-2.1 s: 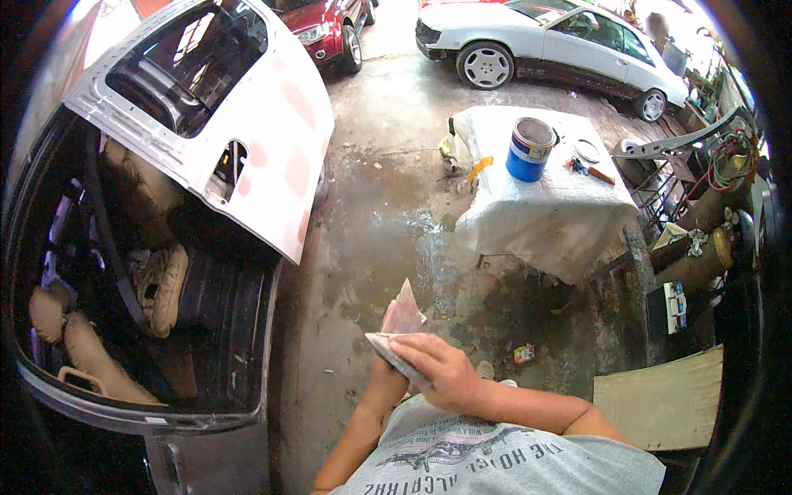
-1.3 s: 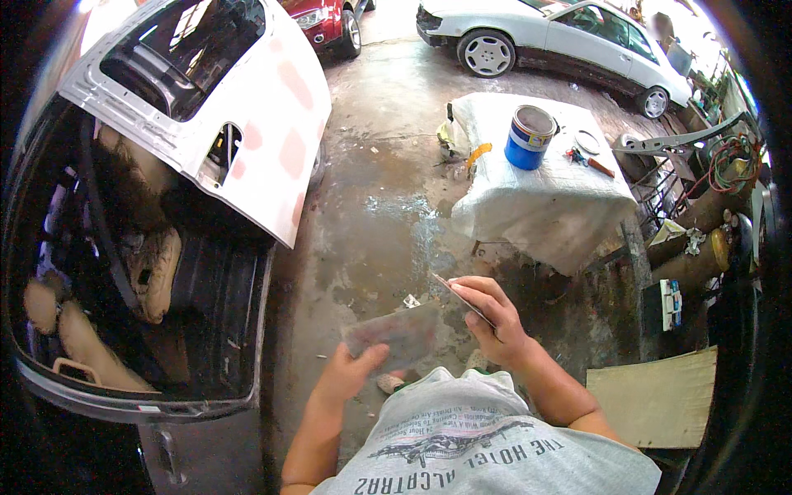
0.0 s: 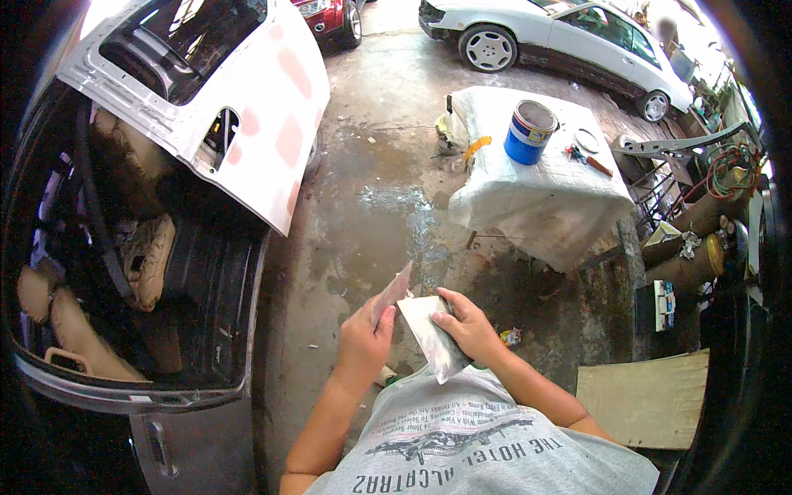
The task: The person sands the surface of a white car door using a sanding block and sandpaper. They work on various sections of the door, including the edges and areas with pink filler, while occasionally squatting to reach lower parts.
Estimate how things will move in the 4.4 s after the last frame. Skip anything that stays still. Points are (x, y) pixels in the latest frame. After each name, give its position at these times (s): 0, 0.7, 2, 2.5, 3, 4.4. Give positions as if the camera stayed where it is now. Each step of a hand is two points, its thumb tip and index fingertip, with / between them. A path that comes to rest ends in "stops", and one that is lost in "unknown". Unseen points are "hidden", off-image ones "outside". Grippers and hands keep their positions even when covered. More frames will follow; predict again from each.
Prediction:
metal putty scraper with reddish stains: (391, 295) (378, 310) (447, 263) (484, 255) (388, 327) (391, 310)
metal putty scraper with yellow and dark stains: (433, 335) (412, 319) (402, 279) (394, 285) (394, 269) (382, 272)
left hand: (390, 312)/(390, 292) (374, 327)/(381, 313) (414, 306)/(414, 295) (406, 323)/(407, 297) (412, 324)/(387, 273) (400, 319)/(371, 265)
right hand: (434, 318)/(438, 291) (445, 337)/(437, 325) (429, 299)/(418, 301) (473, 269)/(475, 243) (405, 336)/(389, 305) (398, 333)/(387, 305)

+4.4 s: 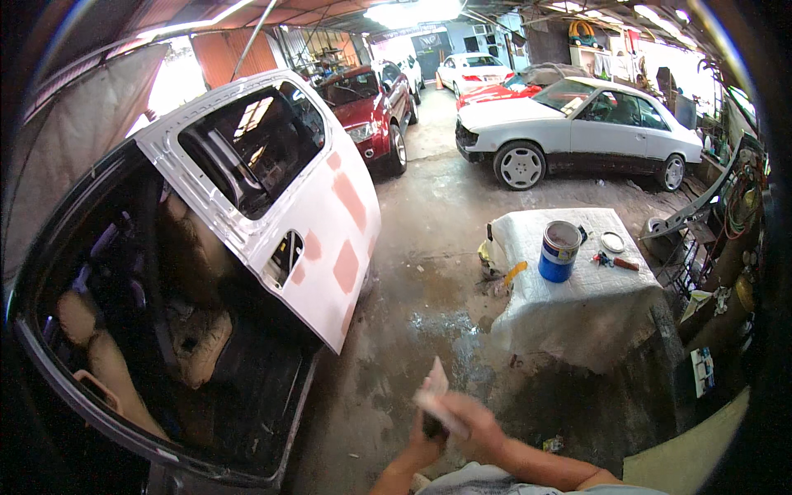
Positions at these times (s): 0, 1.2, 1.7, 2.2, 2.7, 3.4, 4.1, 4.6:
metal putty scraper with reddish stains: (441, 413) (451, 375) (433, 383) (437, 398) (437, 413) (460, 398) (458, 426) (425, 453)
metal putty scraper with yellow and dark stains: (434, 386) hidden (439, 368) (417, 381) (414, 392) (400, 392) (424, 402) (437, 394)
left hand: (447, 423)/(426, 381) (480, 376)/(465, 349) (479, 380)/(467, 356) (456, 398)/(446, 380) (420, 408)/(425, 395) (382, 394)/(400, 381) (417, 401)/(407, 383) (449, 420)/(444, 386)
right hand: (445, 431)/(437, 409) (459, 391)/(455, 371) (442, 410)/(440, 393) (451, 413)/(449, 392) (448, 420)/(446, 403) (459, 418)/(460, 390) (461, 436)/(452, 410) (447, 451)/(432, 431)

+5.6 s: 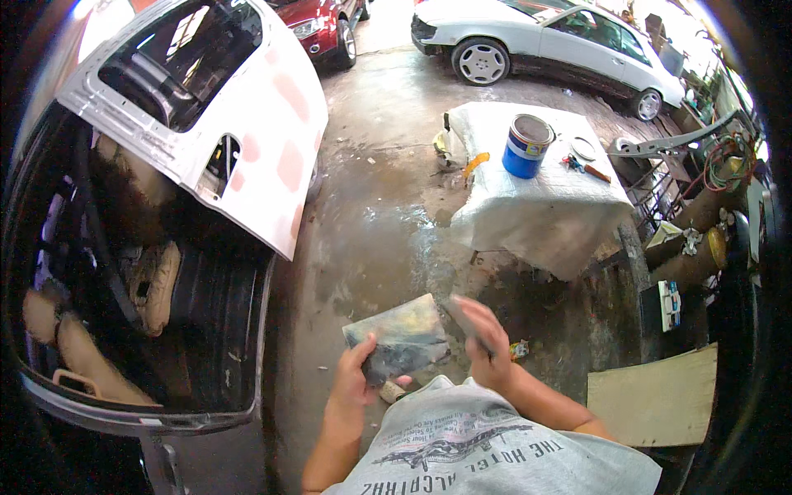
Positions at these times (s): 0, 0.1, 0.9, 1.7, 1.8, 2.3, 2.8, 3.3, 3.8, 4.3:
metal putty scraper with reddish stains: (468, 327) (463, 358) (452, 278) (434, 360) (447, 340) (470, 335) (469, 334) (496, 308) (496, 306) (424, 313)
metal putty scraper with yellow and dark stains: (397, 338) (394, 337) (405, 333) (395, 312) (400, 308) (426, 328) (424, 326) (454, 296) (453, 289) (435, 262)
left hand: (369, 337)/(391, 328) (367, 335)/(390, 327) (394, 359)/(399, 325) (393, 332)/(392, 325) (398, 331)/(402, 321) (400, 331)/(403, 330) (412, 334)/(416, 332) (387, 329)/(395, 311) (376, 323)/(372, 314) (436, 342)/(432, 316)
right hand: (464, 349)/(460, 325) (462, 364)/(458, 341) (454, 296)/(452, 270) (435, 330)/(437, 310) (449, 320)/(442, 314) (469, 313)/(460, 308) (470, 313)/(462, 306) (503, 287)/(496, 279) (505, 284)/(497, 276) (465, 295)/(462, 276)

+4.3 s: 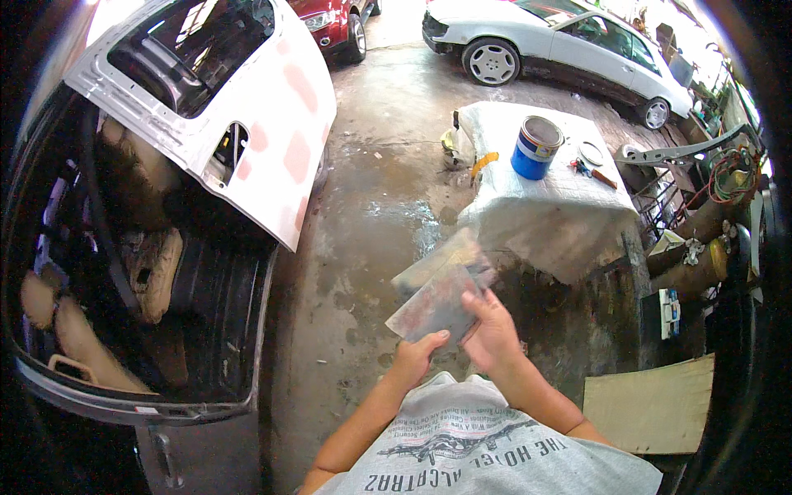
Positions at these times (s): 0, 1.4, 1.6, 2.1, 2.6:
metal putty scraper with reddish stains: (433, 309) (414, 326) (408, 324) (425, 302) (436, 348)
metal putty scraper with yellow and dark stains: (445, 259) (426, 307) (479, 296) (411, 378) (475, 275)
left hand: (443, 339)/(440, 313) (434, 349)/(411, 300) (404, 328)/(385, 299) (440, 338)/(423, 290) (433, 359)/(430, 324)
right hand: (475, 293)/(472, 274) (437, 321)/(432, 292) (466, 309)/(462, 282) (430, 374)/(412, 349) (466, 295)/(464, 262)

